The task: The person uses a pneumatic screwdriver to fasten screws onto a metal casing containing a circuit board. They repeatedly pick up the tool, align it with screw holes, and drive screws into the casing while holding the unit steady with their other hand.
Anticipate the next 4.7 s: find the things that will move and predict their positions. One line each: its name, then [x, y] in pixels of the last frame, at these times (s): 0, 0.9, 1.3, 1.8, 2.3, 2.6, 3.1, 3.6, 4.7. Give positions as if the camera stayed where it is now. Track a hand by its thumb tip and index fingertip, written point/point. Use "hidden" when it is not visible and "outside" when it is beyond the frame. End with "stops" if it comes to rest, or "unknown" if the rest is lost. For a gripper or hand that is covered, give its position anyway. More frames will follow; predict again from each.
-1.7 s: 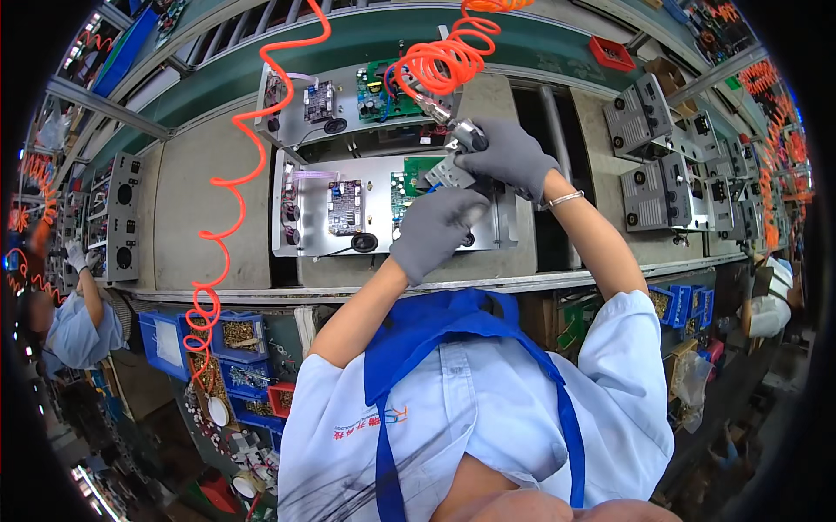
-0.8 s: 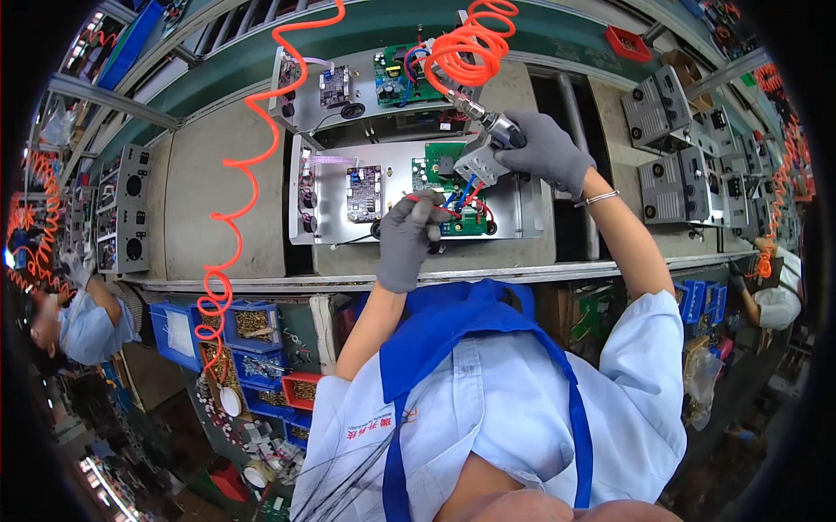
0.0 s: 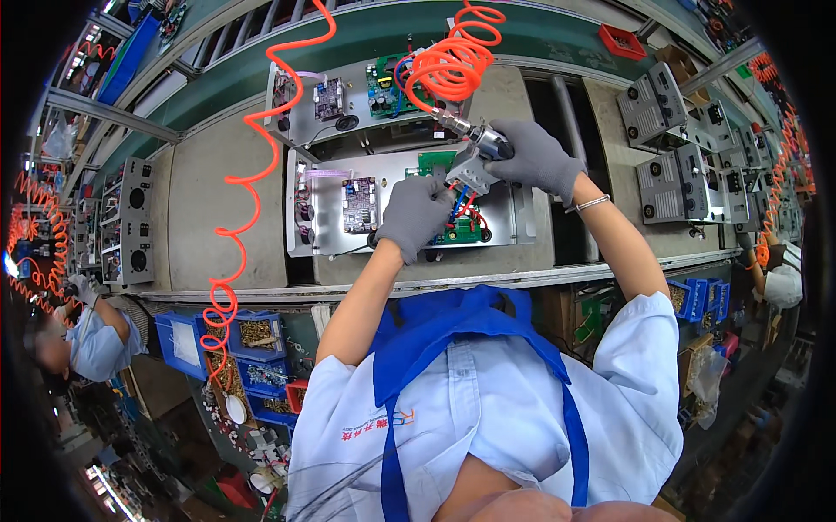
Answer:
pneumatic screwdriver: [489, 141] [479, 140] [583, 100] [576, 100] [549, 90] [564, 71] hidden hidden hidden
gray circuit breaker with wires: [472, 172] [467, 174] [477, 167] [479, 166] [477, 170] [478, 170] [485, 168] [481, 158] [455, 169]
left hand: [450, 193]/[444, 204] [477, 198]/[448, 181] [480, 199]/[446, 183] [476, 201]/[446, 178] [473, 208]/[444, 182] [478, 204]/[443, 186] [463, 196]/[474, 154] [471, 193]/[469, 131] [470, 207]/[448, 134]
right hand: [492, 166]/[493, 142] [487, 161]/[491, 144] [579, 65]/[566, 42] [597, 60]/[591, 42] [557, 60]/[549, 40] [584, 32]/[570, 17] [505, 187]/[514, 183] [548, 182]/[558, 166] [479, 222]/[463, 226]

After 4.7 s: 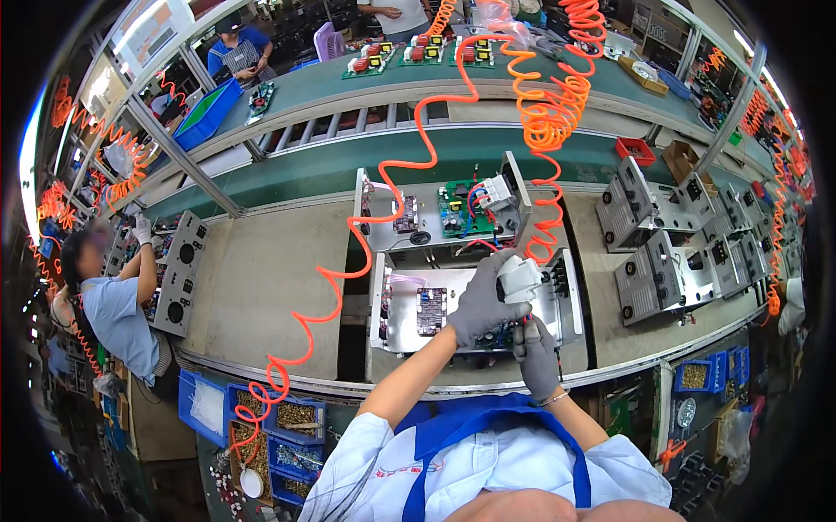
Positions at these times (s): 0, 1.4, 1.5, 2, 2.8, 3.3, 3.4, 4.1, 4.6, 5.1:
gray circuit breaker with wires: [519, 278] [523, 318] stops
gray circuit breaker with wires: [495, 193] [495, 193] [495, 193] [495, 193] [489, 212] [482, 196] [484, 198] [484, 207] [476, 203] [474, 208]
left hand: [526, 309]/[511, 252] [521, 343]/[519, 291] [518, 346]/[514, 294] [466, 214]/[452, 192] [474, 234]/[485, 199] [476, 224]/[461, 182] [477, 227]/[467, 185] [481, 237]/[476, 196] [482, 231]/[465, 191] [481, 230]/[464, 193]
right hand: [531, 321]/[518, 326] [512, 356]/[520, 342] [511, 357]/[519, 344] [549, 261]/[546, 259] [493, 252]/[496, 241] [482, 253]/[489, 265] [482, 265]/[488, 268] [476, 258]/[492, 253] [481, 257]/[490, 269] [482, 267]/[477, 262]

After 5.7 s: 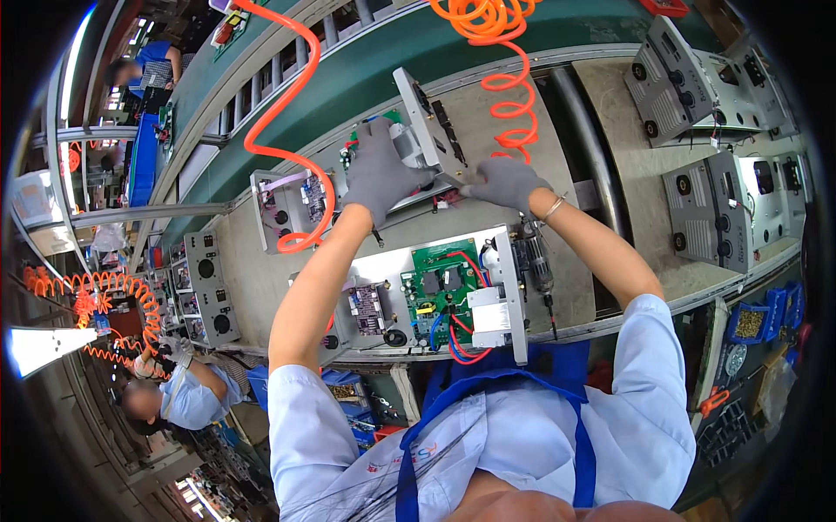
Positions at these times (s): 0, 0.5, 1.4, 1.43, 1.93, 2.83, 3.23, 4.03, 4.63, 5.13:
pneumatic screwdriver: [537, 262] [537, 262] hidden hidden hidden [436, 503] [441, 508] [462, 506] [650, 381] [639, 179]
small brass screws: hidden hidden hidden hidden hidden hidden [305, 379] [257, 392] [416, 274] [430, 213]
left hand: [431, 175]/[392, 124] [436, 176]/[408, 124] [342, 384]/[327, 380] [317, 384]/[303, 382] [318, 367]/[316, 363] [290, 378]/[292, 377] [298, 376]/[295, 372] [248, 391]/[250, 378] [397, 250]/[420, 245] [417, 189]/[445, 192]
right hand: [466, 199]/[490, 191] [458, 196]/[469, 175] [571, 238]/[573, 223] [575, 235]/[575, 222] [651, 383]/[652, 329] [533, 483]/[526, 401] [543, 480]/[531, 394] [553, 439]/[576, 366] [681, 344]/[729, 254] [670, 189]/[673, 117]

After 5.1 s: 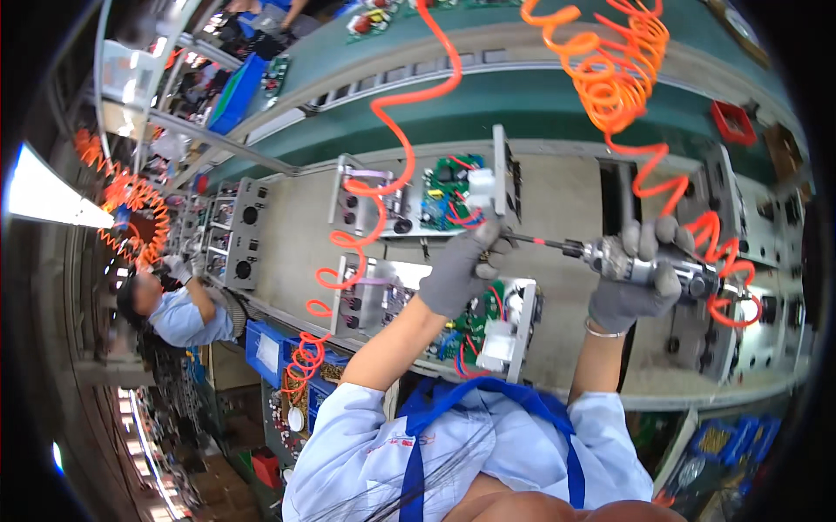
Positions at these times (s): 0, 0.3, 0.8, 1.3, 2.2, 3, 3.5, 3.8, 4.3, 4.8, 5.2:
pneumatic screwdriver: [640, 268] [646, 229] [624, 231] [615, 229] [604, 218] [602, 211] [619, 214] [637, 231] [632, 243] [626, 232] [629, 222]
gray circuit breaker with wires: [481, 188] [481, 188] [470, 196] [469, 201] [467, 200] [473, 196] [478, 189] stops
small brass screws: [489, 248] [494, 231] hidden hidden hidden hidden hidden [476, 233] [481, 236] [482, 231] [475, 225]
left hand: [486, 227]/[505, 236] [486, 183]/[510, 212] [470, 229]/[471, 173] [473, 234]/[470, 181] [481, 235]/[469, 181] [489, 230]/[474, 178] [470, 210]/[460, 187] [474, 212]/[485, 213] [482, 212]/[494, 223] [484, 203]/[495, 216] [471, 187]/[493, 212]
right hand: [663, 282]/[683, 232] [671, 236]/[679, 209] [638, 227]/[643, 206] [628, 222]/[633, 204] [618, 209]/[616, 197] [615, 200]/[612, 190] [636, 205]/[632, 189] [660, 235]/[668, 195] [648, 249]/[662, 207] [642, 238]/[655, 197] [654, 223]/[658, 193]

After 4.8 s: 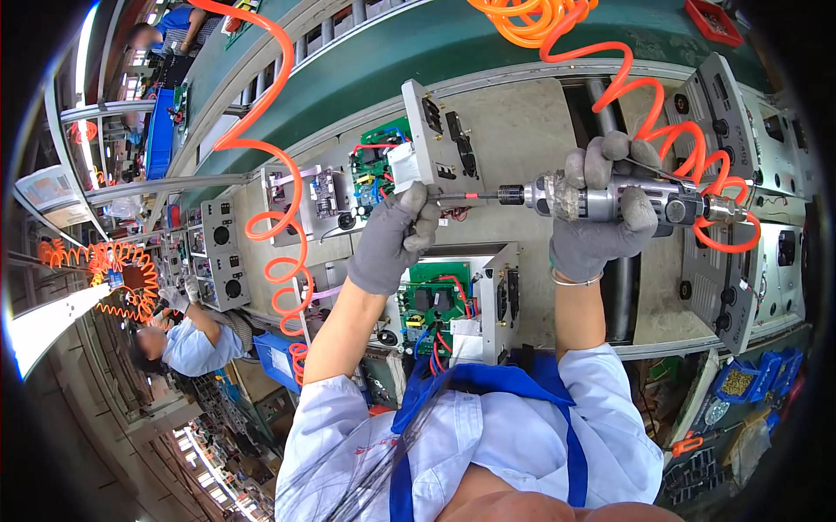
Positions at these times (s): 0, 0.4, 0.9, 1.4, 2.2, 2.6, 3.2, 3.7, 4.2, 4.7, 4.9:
pneumatic screwdriver: [607, 200] [611, 175] [607, 188] [607, 205] [608, 203] [607, 197] [619, 166] [607, 150] [605, 144] [597, 137] [601, 135]
small brass screws: [417, 219] [408, 212] [430, 205] [419, 205] [421, 202] hidden hidden hidden hidden hidden hidden
left hand: [409, 185]/[430, 194] [388, 169]/[429, 187] [408, 182]/[445, 181] [406, 193]/[423, 182] [407, 190]/[421, 182] [405, 194]/[414, 179] [364, 159]/[418, 175] [413, 163]/[415, 163] [415, 162]/[420, 158] stops
right hand: [632, 207]/[646, 142] [648, 175]/[648, 128] [650, 187]/[649, 134] [647, 207]/[658, 148] [638, 206]/[655, 145] [627, 196]/[633, 141] [653, 164]/[645, 127] [629, 138]/[624, 104] [630, 133]/[621, 95] [620, 125]/[611, 92] [620, 121]/[611, 93]

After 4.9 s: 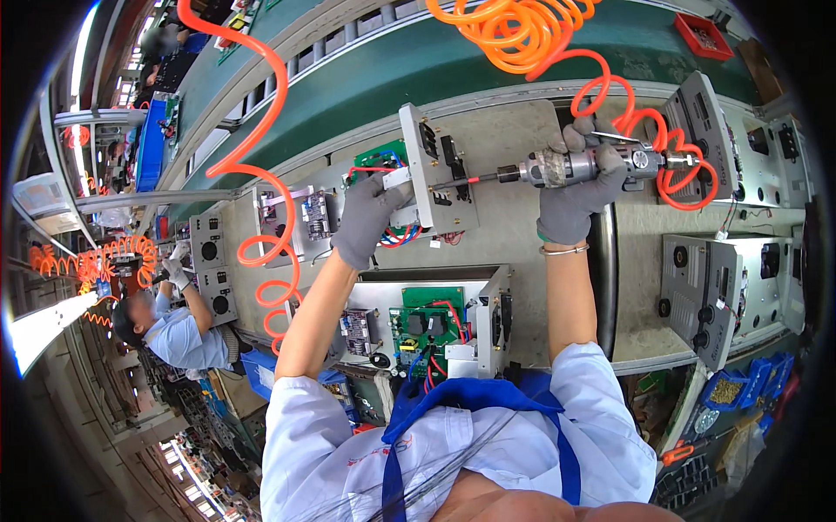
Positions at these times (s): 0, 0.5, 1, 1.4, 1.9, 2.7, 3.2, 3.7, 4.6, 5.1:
pneumatic screwdriver: [587, 164] [585, 156] [591, 160] [599, 147] [609, 179] [614, 154] [597, 149] [613, 164] [611, 245] [562, 441]
gray circuit breaker with wires: [400, 193] [403, 191] [405, 192] [416, 189] [424, 218] [430, 189] [427, 190] [406, 198] stops
left hand: [406, 188]/[409, 179] [411, 183]/[410, 179] [418, 187]/[409, 186] [433, 186]/[435, 180] [437, 224]/[425, 201] [442, 193]/[431, 172] [442, 195]/[432, 181] [412, 198]/[405, 179] [408, 268]/[424, 272] [402, 310]/[429, 303]
right hand: [606, 151]/[598, 123] [608, 143]/[594, 112] [617, 146]/[600, 115] [621, 130]/[605, 109] [634, 156]/[621, 136] [643, 129]/[625, 112] [626, 124]/[611, 114] [639, 148]/[626, 126] [616, 240]/[636, 189] [571, 459]/[630, 424]

